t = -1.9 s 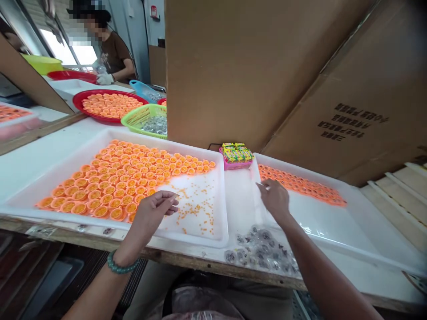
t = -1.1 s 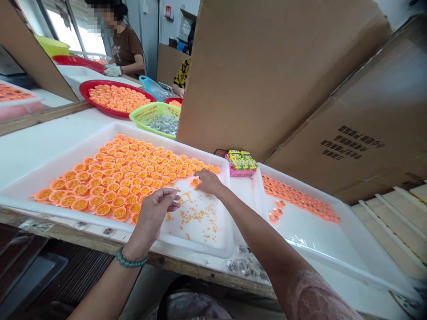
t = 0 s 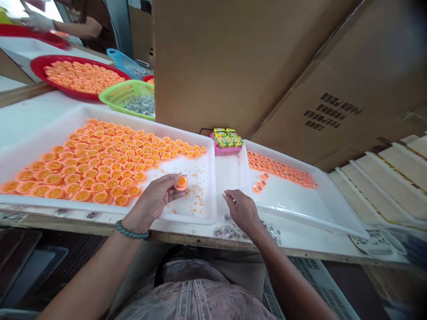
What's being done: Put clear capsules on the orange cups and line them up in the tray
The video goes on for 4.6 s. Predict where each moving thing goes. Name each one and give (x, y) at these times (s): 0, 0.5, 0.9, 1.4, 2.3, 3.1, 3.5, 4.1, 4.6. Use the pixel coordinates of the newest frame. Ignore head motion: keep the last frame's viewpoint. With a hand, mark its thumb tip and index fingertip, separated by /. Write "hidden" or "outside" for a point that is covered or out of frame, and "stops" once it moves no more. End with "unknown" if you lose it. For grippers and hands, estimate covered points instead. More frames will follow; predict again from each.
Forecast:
orange cup: (181, 183) (189, 190) (189, 190) (187, 190) (185, 185) (182, 181) (182, 179) (185, 182) (186, 184)
clear capsule: hidden (219, 209) (217, 208) (211, 201) (199, 182) (195, 183) (192, 187) (196, 187) (189, 183)
left hand: (181, 178)/(181, 177) (192, 184)/(187, 183) (192, 185)/(187, 183) (192, 183)/(187, 182) (188, 179)/(188, 181) (183, 177)/(182, 176) (184, 176)/(182, 175) (186, 177)/(185, 177) (190, 180)/(190, 178)
right hand: (224, 198)/(221, 194) (219, 212)/(216, 206) (216, 211)/(216, 206) (223, 207)/(220, 209) (202, 181)/(203, 176) (197, 183)/(197, 174) (191, 188)/(191, 183) (201, 182)/(201, 180) (193, 183)/(192, 182)

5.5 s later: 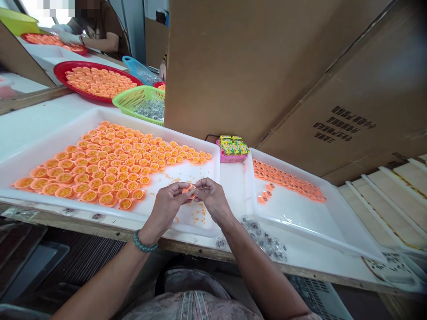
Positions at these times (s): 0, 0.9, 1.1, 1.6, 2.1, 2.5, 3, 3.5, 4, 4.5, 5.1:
orange cup: (189, 191) (259, 188) (261, 185) (258, 189) stops
orange cup: hidden hidden hidden (195, 159) (193, 166) (194, 171) (193, 182) (194, 189) (197, 203) (193, 197) (192, 192)
clear capsule: hidden hidden hidden hidden hidden hidden hidden hidden hidden (228, 222) (237, 203)
left hand: (196, 190)/(193, 186) (204, 200)/(199, 192) (203, 198)/(198, 193) (195, 193)/(194, 189) (191, 187)/(190, 185) (189, 186)/(189, 183) (186, 183)/(187, 180) (196, 190)/(198, 186) (203, 202)/(197, 192) (197, 191)/(195, 191) (192, 190)/(192, 186)
right hand: (193, 190)/(194, 186) (262, 184)/(264, 185) (261, 180)/(259, 182) (198, 162)/(195, 162) (195, 168)/(192, 166) (197, 172)/(191, 169) (193, 183)/(192, 179) (197, 193)/(195, 187) (212, 198)/(205, 192) (231, 227)/(229, 230) (237, 201)/(235, 195)

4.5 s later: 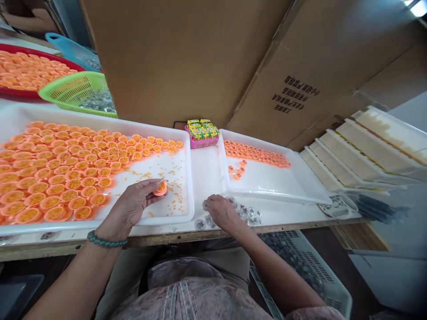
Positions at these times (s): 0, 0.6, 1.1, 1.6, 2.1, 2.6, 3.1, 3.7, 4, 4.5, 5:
orange cup: (160, 188) (160, 184) (160, 184) (160, 187) (157, 186) (157, 183) (160, 188) (159, 189) (158, 186) (161, 187) (169, 193)
clear capsule: (206, 204) (207, 185) (177, 181) (171, 184) (169, 182) (159, 182) (161, 186) (159, 187) (160, 187) (161, 185) hidden
left hand: (163, 182)/(163, 182) (159, 182)/(160, 178) (161, 182)/(160, 176) (163, 185)/(161, 179) (161, 182)/(158, 179) (157, 178)/(162, 179) (162, 180)/(169, 181) (166, 186)/(171, 180) (167, 187)/(170, 179) (167, 188)/(162, 171) (176, 195)/(167, 175)
right hand: (208, 208)/(207, 211) (207, 183)/(205, 177) (180, 181)/(181, 175) (176, 180)/(179, 173) (172, 181)/(174, 176) (164, 180)/(163, 179) (164, 182)/(161, 181) (168, 187)/(161, 179) (163, 196)/(156, 184) (170, 191)/(162, 181) (168, 191)/(167, 191)

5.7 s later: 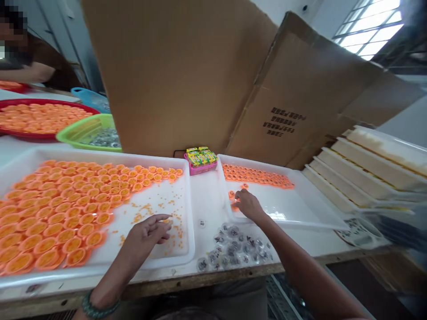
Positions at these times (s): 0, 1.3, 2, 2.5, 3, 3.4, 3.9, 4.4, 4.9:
orange cup: hidden (169, 192) (158, 219) (157, 220) (161, 221) (155, 221) stops
clear capsule: hidden hidden hidden hidden (198, 219) (173, 217) (170, 220) (165, 217) (156, 217)
left hand: (168, 224)/(168, 218) (151, 213)/(152, 207) (159, 219)/(160, 210) (162, 219)/(160, 210) (161, 219)/(162, 210) (161, 222)/(163, 210) (157, 216)/(158, 210) (152, 212)/(159, 207) (152, 213)/(162, 209)
right hand: (233, 205)/(233, 202) (171, 193)/(168, 191) (205, 208)/(200, 204) (203, 228)/(199, 229) (199, 215)/(196, 203) (178, 217)/(181, 211) (175, 215)/(176, 206) (166, 212)/(171, 211) (154, 215)/(158, 215)

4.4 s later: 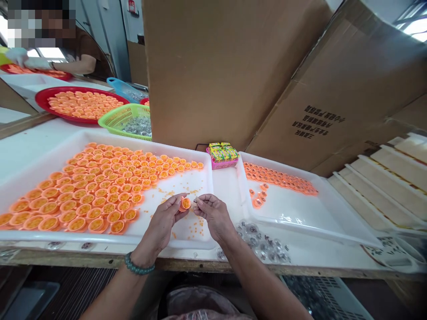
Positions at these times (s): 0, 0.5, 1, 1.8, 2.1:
clear capsule: (195, 204) (186, 203) (184, 206) (184, 205) (187, 209)
left hand: (184, 198)/(188, 195) (185, 199)/(191, 197) (192, 207)/(193, 198) (191, 206)/(185, 189) (198, 214)/(184, 190)
right hand: (197, 200)/(199, 199) (186, 202)/(188, 201) (189, 203)/(189, 203) (193, 200)/(191, 194) (185, 209)/(187, 208)

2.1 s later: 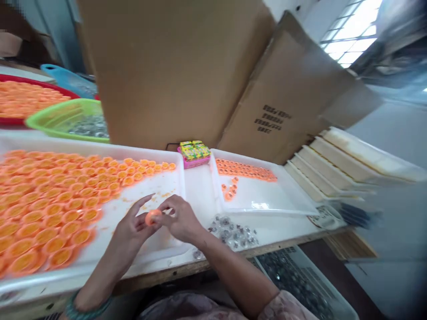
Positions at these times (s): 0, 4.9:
right hand: (153, 217)/(155, 216) (229, 191)/(231, 189)

